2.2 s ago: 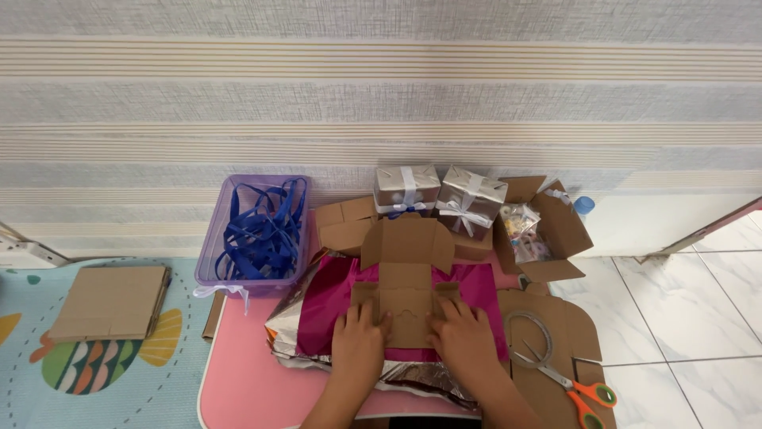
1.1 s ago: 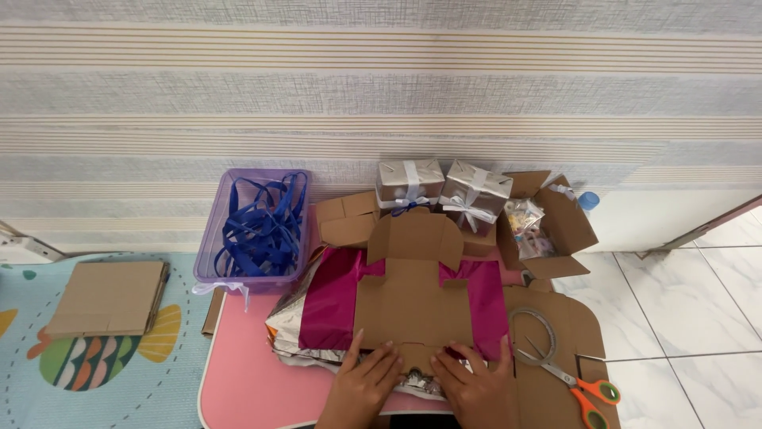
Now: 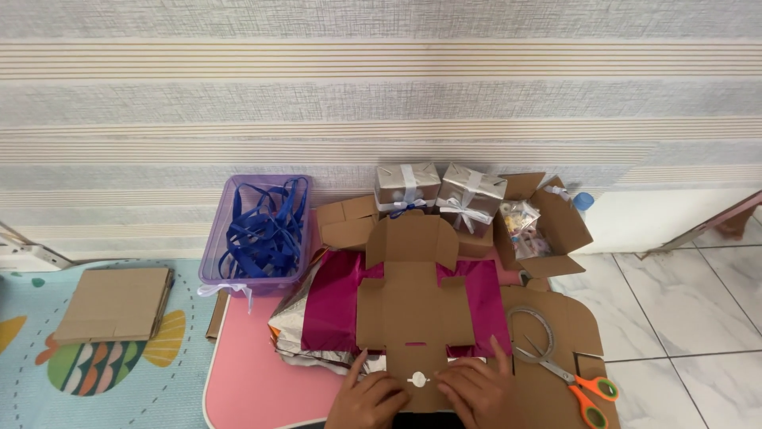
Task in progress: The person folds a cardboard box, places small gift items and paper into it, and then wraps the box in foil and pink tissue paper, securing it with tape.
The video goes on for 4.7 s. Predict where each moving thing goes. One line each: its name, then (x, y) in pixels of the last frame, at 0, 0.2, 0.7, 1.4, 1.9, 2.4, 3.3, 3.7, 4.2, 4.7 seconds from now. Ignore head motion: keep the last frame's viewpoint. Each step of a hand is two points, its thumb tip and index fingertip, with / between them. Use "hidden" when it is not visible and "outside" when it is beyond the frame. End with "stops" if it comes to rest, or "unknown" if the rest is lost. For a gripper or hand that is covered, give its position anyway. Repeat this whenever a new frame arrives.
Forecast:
left hand: (400, 394)/(405, 394) (392, 382)/(404, 370) (398, 381)/(367, 340) (399, 384)/(370, 334) (402, 381)/(375, 343) (407, 382)/(391, 336) (406, 364)/(391, 345) (402, 349)/(389, 341) (400, 343)/(388, 337) (409, 348)/(398, 334)
right hand: (439, 382)/(438, 379) (449, 373)/(444, 364) (479, 361)/(477, 338) (469, 357)/(468, 335) (464, 357)/(465, 335) (461, 355)/(453, 333) (451, 374)/(448, 338) (451, 358)/(451, 323) (449, 352)/(441, 326) (455, 353)/(440, 328)

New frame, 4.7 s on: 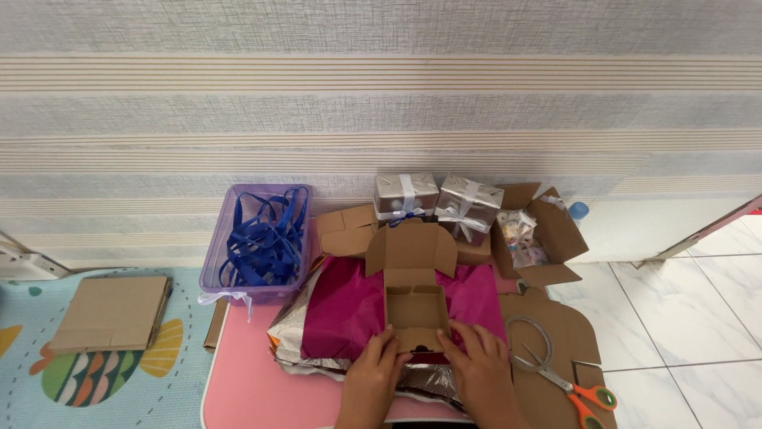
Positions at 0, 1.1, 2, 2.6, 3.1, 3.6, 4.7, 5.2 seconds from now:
left hand: (409, 354)/(397, 339) (396, 358)/(393, 306) (404, 355)/(398, 303) (409, 346)/(406, 314) (407, 339)/(392, 303) (417, 346)/(408, 311) (412, 345)/(407, 352) (413, 345)/(406, 353)
right hand: (454, 358)/(439, 333) (423, 360)/(414, 352) (421, 355)/(418, 356) (422, 359)/(408, 328) (453, 356)/(454, 322) (457, 357)/(448, 336) (455, 342)/(449, 320) (456, 254)/(464, 256)

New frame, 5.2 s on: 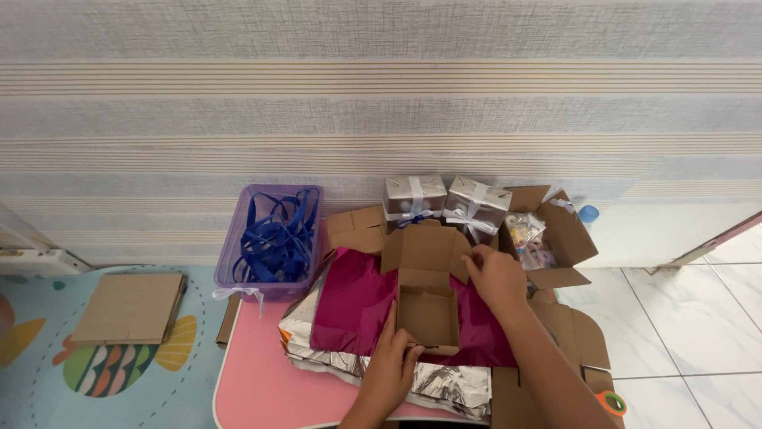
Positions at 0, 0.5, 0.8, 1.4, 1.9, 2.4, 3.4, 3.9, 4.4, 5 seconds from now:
small brown cardboard folding box: (426, 299) (429, 305) (431, 306) (433, 301) (433, 287) (433, 287) (433, 285) (435, 287) (434, 290) (432, 284)
clear packet with orange charm: hidden hidden hidden hidden hidden hidden (520, 237) (525, 229) (446, 271) (421, 306)
left hand: (421, 347)/(414, 355) (421, 347)/(413, 356) (421, 347)/(413, 357) (423, 347)/(418, 331) (420, 352)/(419, 317) (418, 353)/(419, 315) (421, 351)/(420, 318) (422, 354)/(416, 313) stops
right hand: (465, 258)/(473, 259) (474, 272)/(481, 262) (471, 278)/(488, 298) (477, 260)/(482, 271) (488, 250)/(488, 231) (558, 236)/(549, 227) (526, 229)/(532, 236) (535, 228)/(540, 219) (449, 269)/(441, 256) (421, 303)/(415, 296)

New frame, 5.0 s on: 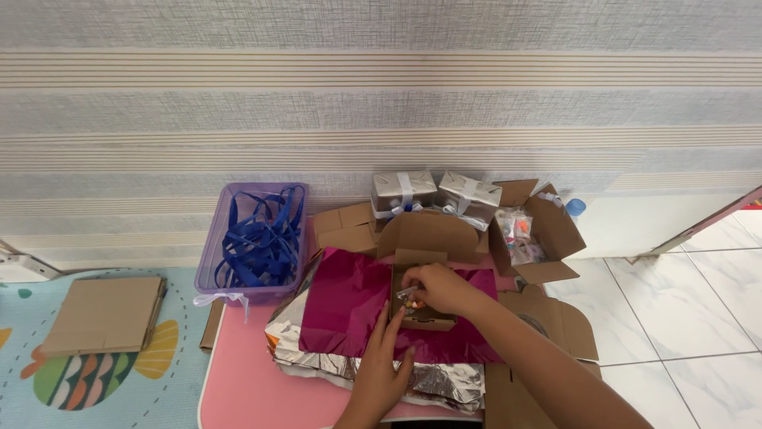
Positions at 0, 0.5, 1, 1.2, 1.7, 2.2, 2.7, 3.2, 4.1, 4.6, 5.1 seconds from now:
clear packet with blue and yellow charms: hidden hidden hidden hidden hidden (525, 206) (458, 261) (433, 293) (428, 296) (432, 298) (434, 303)
left hand: (412, 350)/(404, 307) (413, 351)/(406, 308) (414, 350)/(406, 306) (413, 348)/(405, 305) (413, 347)/(405, 304) (412, 347)/(405, 305) (412, 345)/(406, 303) (412, 345)/(407, 304) (412, 345)/(407, 305) (413, 345)/(407, 304) (422, 364)/(430, 350)
right hand: (411, 296)/(405, 290) (413, 293)/(405, 284) (519, 219)/(512, 217) (528, 226)/(523, 215) (519, 229)/(518, 226) (539, 221)/(542, 219) (480, 272)/(482, 272) (451, 293)/(451, 293) (428, 308)/(431, 288) (437, 298)/(432, 285) (473, 275)/(469, 261)

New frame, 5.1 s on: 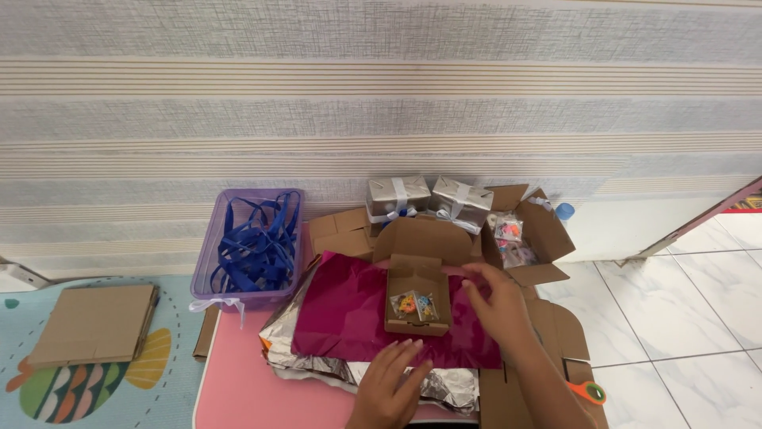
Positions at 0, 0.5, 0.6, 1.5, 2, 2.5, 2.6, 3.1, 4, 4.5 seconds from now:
left hand: (417, 373)/(425, 358) (381, 281)/(376, 274) (387, 274)/(381, 271) (390, 275)/(372, 268) (397, 279)/(386, 279) (394, 280)/(382, 273) (394, 280)/(385, 275) (391, 282)/(389, 275) (383, 276)/(390, 261) (389, 281)/(391, 262)
right hand: (466, 283)/(462, 269) (454, 280)/(451, 280) (452, 277)/(451, 278) (446, 276)/(447, 274) (438, 275)/(450, 283) (443, 275)/(449, 271) (446, 276)/(448, 267) (454, 274)/(450, 266) (447, 284)/(446, 262) (453, 280)/(444, 260)

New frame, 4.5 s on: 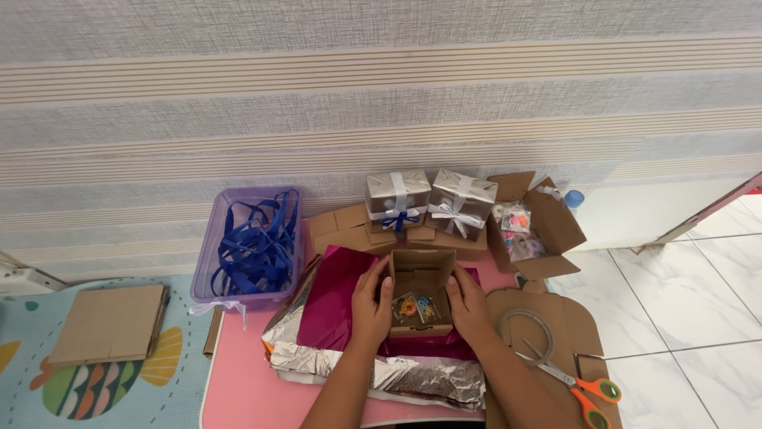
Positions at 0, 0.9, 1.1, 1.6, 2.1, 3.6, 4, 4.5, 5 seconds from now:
left hand: (386, 278)/(389, 258) (380, 277)/(389, 256) (378, 278)/(390, 263) (380, 280)/(394, 262) (392, 283)/(392, 254) (400, 285)/(397, 257) (400, 291)/(397, 257) (395, 300)/(400, 258) (403, 300)/(413, 291)
right hand: (452, 274)/(443, 254) (450, 279)/(445, 254) (442, 286)/(440, 258) (441, 292)/(430, 264) (426, 301)/(427, 265) (417, 310)/(420, 270) (426, 300)/(419, 271) (424, 301)/(419, 270) (412, 316)/(419, 272)

